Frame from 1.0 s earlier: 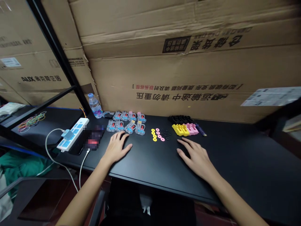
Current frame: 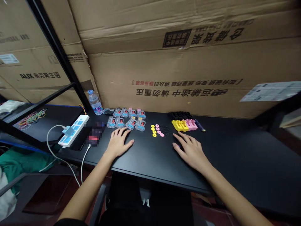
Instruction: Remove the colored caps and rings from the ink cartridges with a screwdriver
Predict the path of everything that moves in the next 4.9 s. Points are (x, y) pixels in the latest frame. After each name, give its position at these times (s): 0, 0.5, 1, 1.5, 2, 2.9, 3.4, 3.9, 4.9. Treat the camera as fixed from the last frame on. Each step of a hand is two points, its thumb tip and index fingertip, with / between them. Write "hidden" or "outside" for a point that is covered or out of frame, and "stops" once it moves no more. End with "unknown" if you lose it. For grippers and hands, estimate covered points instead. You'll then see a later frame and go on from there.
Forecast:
left hand: (132, 140)/(131, 131) (132, 140)/(131, 131) (132, 140)/(131, 131) (132, 140)/(131, 131) (133, 140)/(131, 131) (132, 140)/(131, 131) (96, 123)/(108, 118) (108, 125)/(115, 123) (137, 119)/(139, 116)
right hand: (174, 143)/(173, 135) (173, 143)/(172, 135) (174, 143)/(172, 134) (174, 143)/(172, 134) (174, 143)/(172, 135) (174, 143)/(172, 135) (208, 136)/(197, 122) (201, 134)/(190, 125) (173, 139)/(167, 132)

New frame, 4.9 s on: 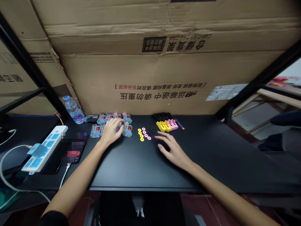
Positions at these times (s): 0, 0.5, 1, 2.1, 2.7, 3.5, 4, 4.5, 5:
yellow plastic cap: (160, 127) (160, 127) (160, 127) (160, 127) (160, 126) (133, 134) (134, 137) stops
small yellow ring: (142, 139) (142, 139) (142, 139) (142, 139) (142, 139) (142, 139) (141, 137) (139, 135) (138, 133)
left hand: (122, 125)/(125, 121) (124, 128)/(127, 126) (122, 128)/(123, 129) (129, 134)/(131, 131) (129, 132)/(130, 130) (132, 130)/(133, 127) (134, 132)/(135, 131) (136, 134)/(136, 134) (137, 135)/(137, 134)
right hand: (159, 142)/(153, 135) (144, 128)/(141, 126) (143, 138)/(140, 134) (154, 124)/(151, 124) (158, 124)/(163, 128) (142, 137)/(142, 138) (142, 141)/(139, 141) (139, 135)/(137, 134) (138, 136)/(139, 132)

